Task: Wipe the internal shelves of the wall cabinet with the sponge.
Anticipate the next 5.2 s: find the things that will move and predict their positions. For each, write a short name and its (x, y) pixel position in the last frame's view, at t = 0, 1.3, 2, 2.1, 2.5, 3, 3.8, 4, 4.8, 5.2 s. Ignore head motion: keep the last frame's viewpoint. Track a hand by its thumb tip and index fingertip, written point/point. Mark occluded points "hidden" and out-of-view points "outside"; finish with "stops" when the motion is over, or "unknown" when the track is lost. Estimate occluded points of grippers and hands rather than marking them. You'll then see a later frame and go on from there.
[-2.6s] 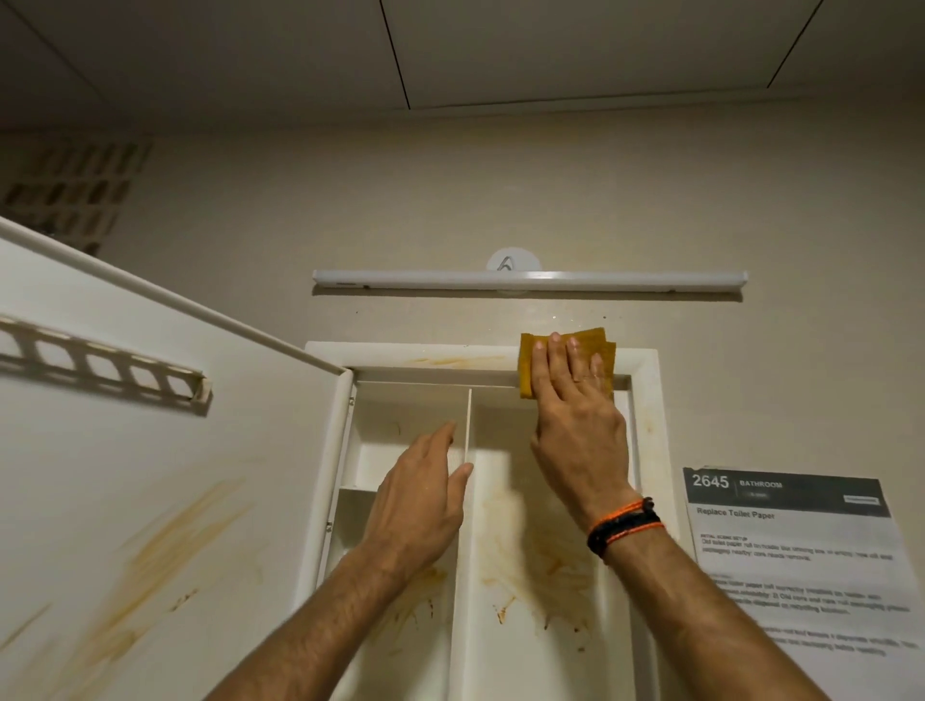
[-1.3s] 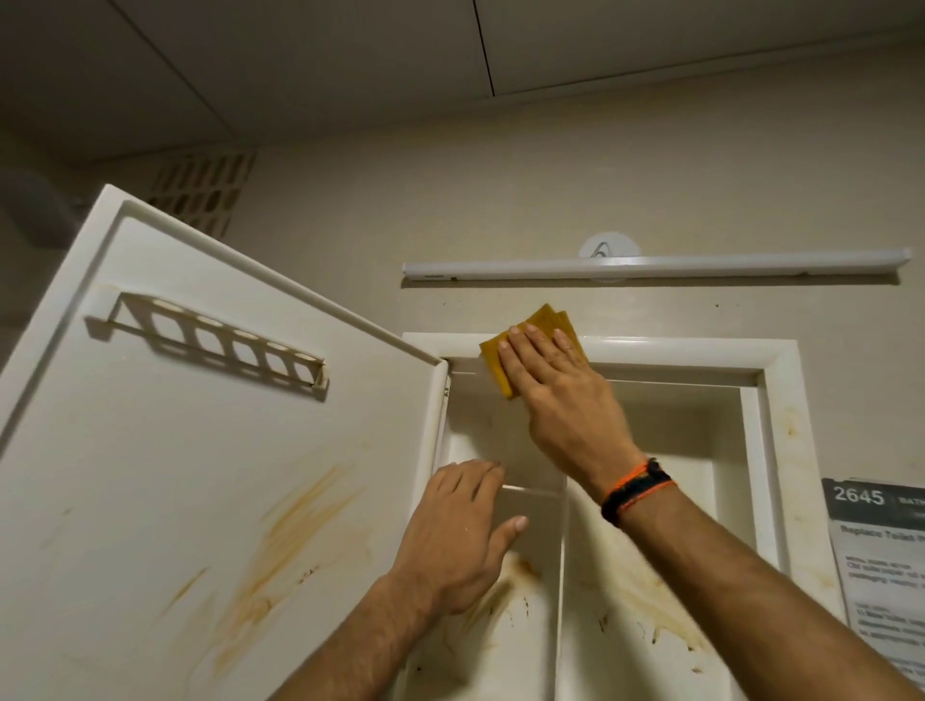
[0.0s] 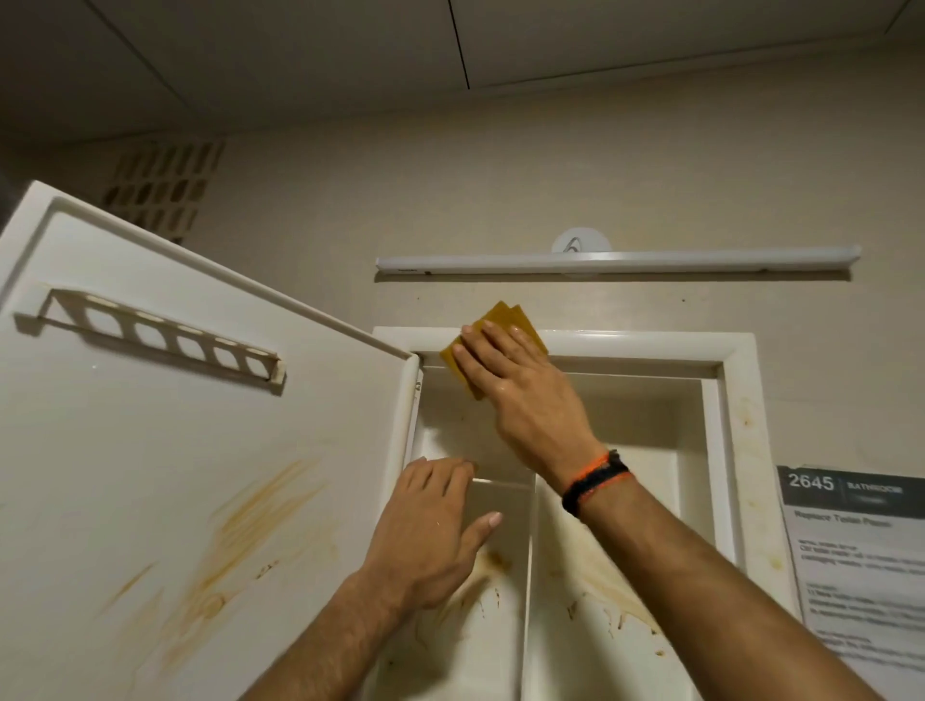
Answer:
yellow sponge cloth: (493, 348) (622, 337) (558, 343) (624, 343) (718, 349) (716, 378) (581, 434) (582, 436) (599, 468) (578, 502)
right hand: (493, 375)/(456, 333) (649, 366)/(633, 337) (564, 374)/(532, 318) (629, 382)/(598, 314) (715, 402)/(698, 315) (714, 428)/(695, 342) (567, 460)/(559, 418) (566, 467)/(559, 417) (589, 492)/(582, 432) (571, 536)/(558, 473)

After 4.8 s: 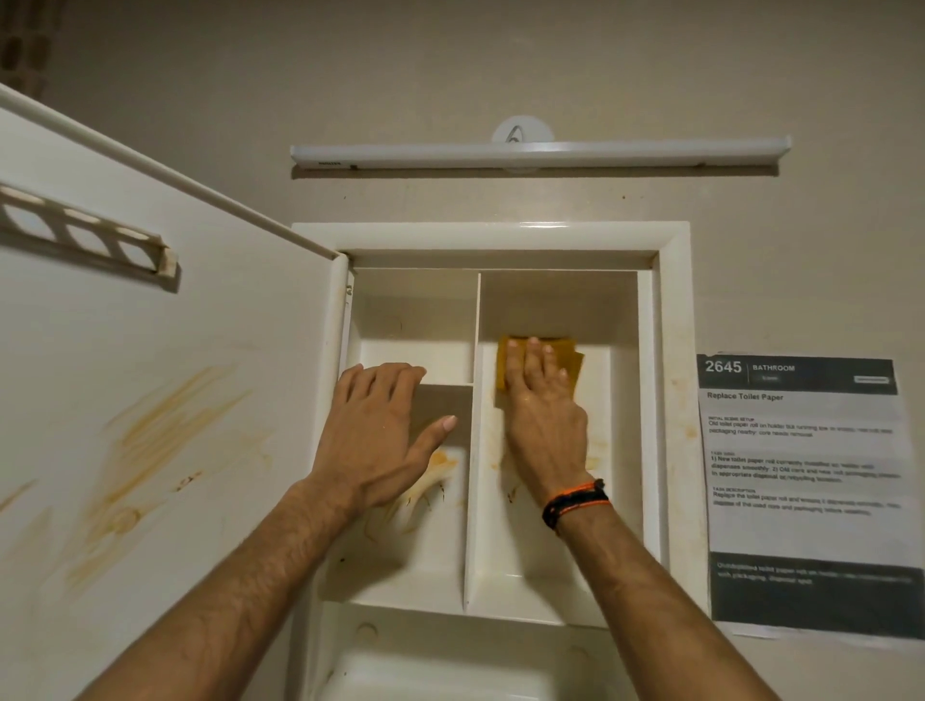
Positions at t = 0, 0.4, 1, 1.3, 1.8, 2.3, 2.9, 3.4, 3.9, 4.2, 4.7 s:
yellow sponge cloth: (539, 366) (518, 399) (577, 415) (532, 401) (536, 433) (577, 446) (519, 466) (577, 476) (514, 468) (522, 488) (574, 495)
right hand: (529, 389)/(523, 332) (511, 430)/(499, 372) (574, 451)/(576, 383) (522, 432)/(517, 369) (529, 462)/(527, 402) (570, 481)/(573, 413) (503, 498)/(499, 435) (577, 517)/(574, 445) (494, 501)/(496, 436) (524, 522)/(505, 453) (565, 538)/(562, 458)

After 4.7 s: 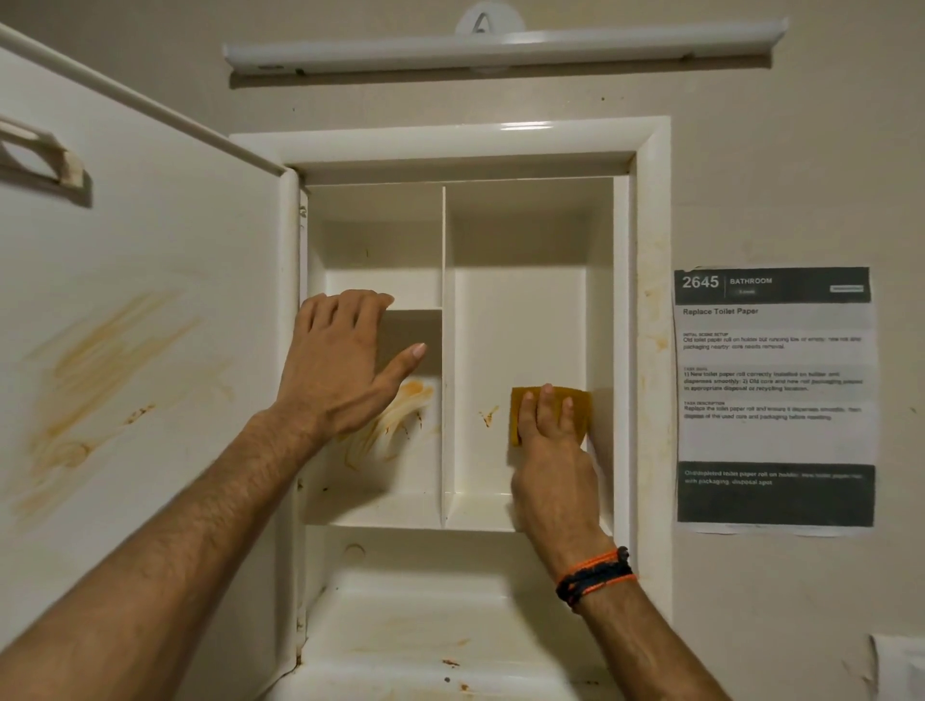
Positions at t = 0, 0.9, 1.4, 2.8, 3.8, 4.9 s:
yellow sponge cloth: (549, 415) (548, 429) (490, 439) (472, 495) (530, 510) (485, 439)
right hand: (540, 456)/(537, 381) (542, 473)/(534, 396) (473, 472)/(473, 403) (476, 496)/(482, 510) (533, 523)/(510, 515) (504, 423)/(475, 410)

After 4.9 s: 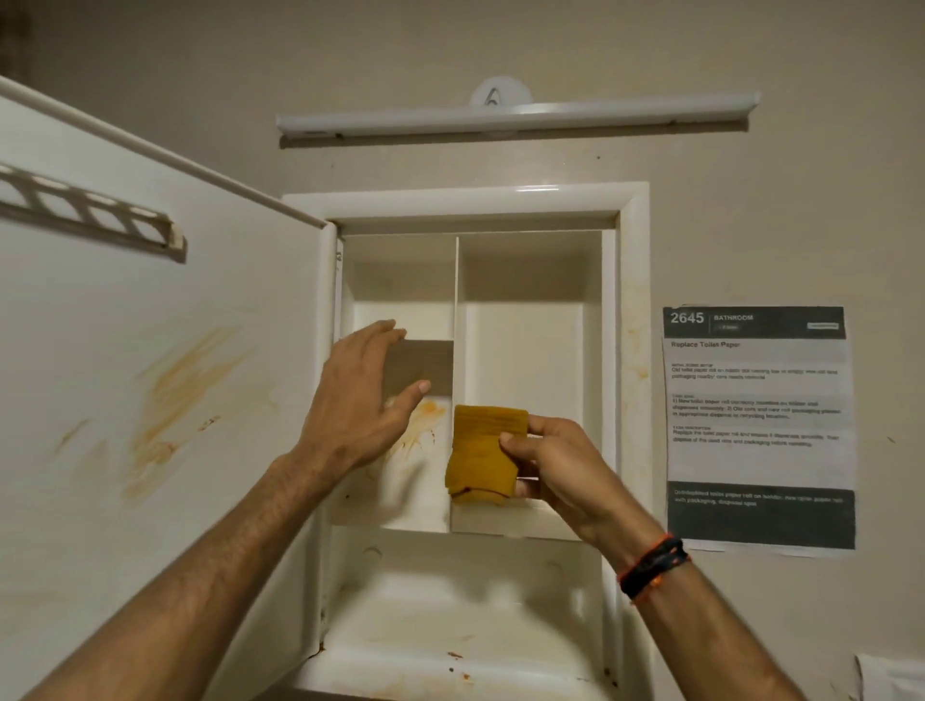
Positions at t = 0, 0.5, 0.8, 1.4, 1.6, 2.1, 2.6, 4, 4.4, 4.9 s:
yellow sponge cloth: (487, 452) (437, 407) (393, 361) (372, 259) (365, 252) (414, 276) (443, 309) (391, 325) (391, 262) (428, 330)
left hand: (424, 379)/(401, 328) (473, 450)/(464, 400) (399, 390)/(416, 357) (366, 288)/(366, 276) (376, 291)/(373, 279) (414, 304)/(414, 286) (422, 319)/(431, 313) (362, 314)/(399, 323) (381, 265)/(379, 269) (404, 325)/(429, 321)
right hand: (504, 440)/(479, 427) (446, 399)/(417, 407) (422, 369)/(397, 380) (450, 265)/(455, 278) (453, 273)/(463, 248) (452, 272)/(450, 267) (453, 275)/(444, 282) (454, 274)/(454, 257) stops

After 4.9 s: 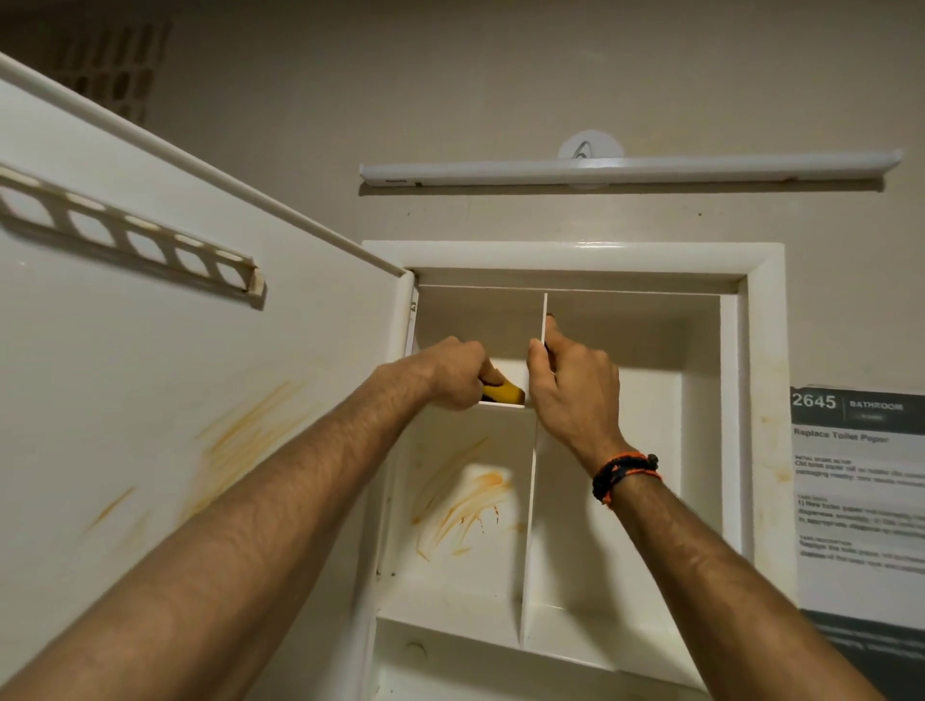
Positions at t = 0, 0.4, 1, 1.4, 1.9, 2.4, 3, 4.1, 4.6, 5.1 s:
yellow sponge cloth: (500, 392) (496, 396) (451, 395) (479, 406) (503, 409) (439, 506) (431, 452) (485, 462) (435, 468) (486, 486)
left hand: (475, 385)/(501, 381) (470, 381)/(505, 387) (427, 434)/(465, 362) (466, 455)/(493, 381) (480, 467)/(517, 380) (411, 510)/(413, 450) (431, 452)/(449, 472) (485, 495)/(517, 450) (442, 512)/(431, 443) (487, 540)/(519, 467)
right hand: (538, 336)/(540, 321) (539, 336)/(541, 330) (540, 332)/(536, 335) (558, 324)/(530, 321) (552, 333)/(543, 320) (540, 344)/(545, 319) (522, 364)/(549, 321) (514, 379)/(544, 328) stops

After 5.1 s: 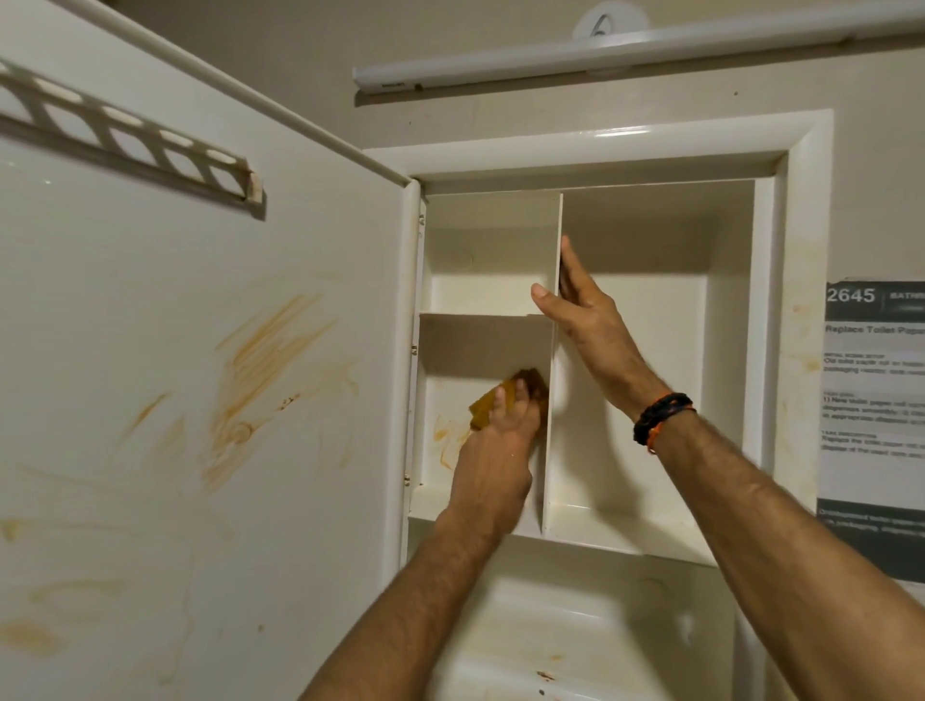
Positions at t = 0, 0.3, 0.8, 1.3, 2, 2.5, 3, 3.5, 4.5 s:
yellow sponge cloth: (506, 399) (478, 413) (464, 413) (504, 454) (469, 444) (533, 482) (510, 517) (526, 374) (531, 477)
left hand: (509, 449)/(538, 379) (466, 465)/(500, 389) (477, 454)/(449, 396) (494, 487)/(531, 432) (493, 481)/(481, 459) (504, 500)/(526, 491) (483, 502)/(518, 509) (511, 395)/(529, 370) (529, 488)/(538, 498)
right hand: (529, 287)/(559, 236) (532, 286)/(559, 237) (530, 288)/(557, 238) (525, 291)/(557, 239) (523, 288)/(553, 240) (522, 288)/(556, 241) (522, 294)/(559, 244) (520, 304)/(560, 246) (524, 304)/(554, 253)

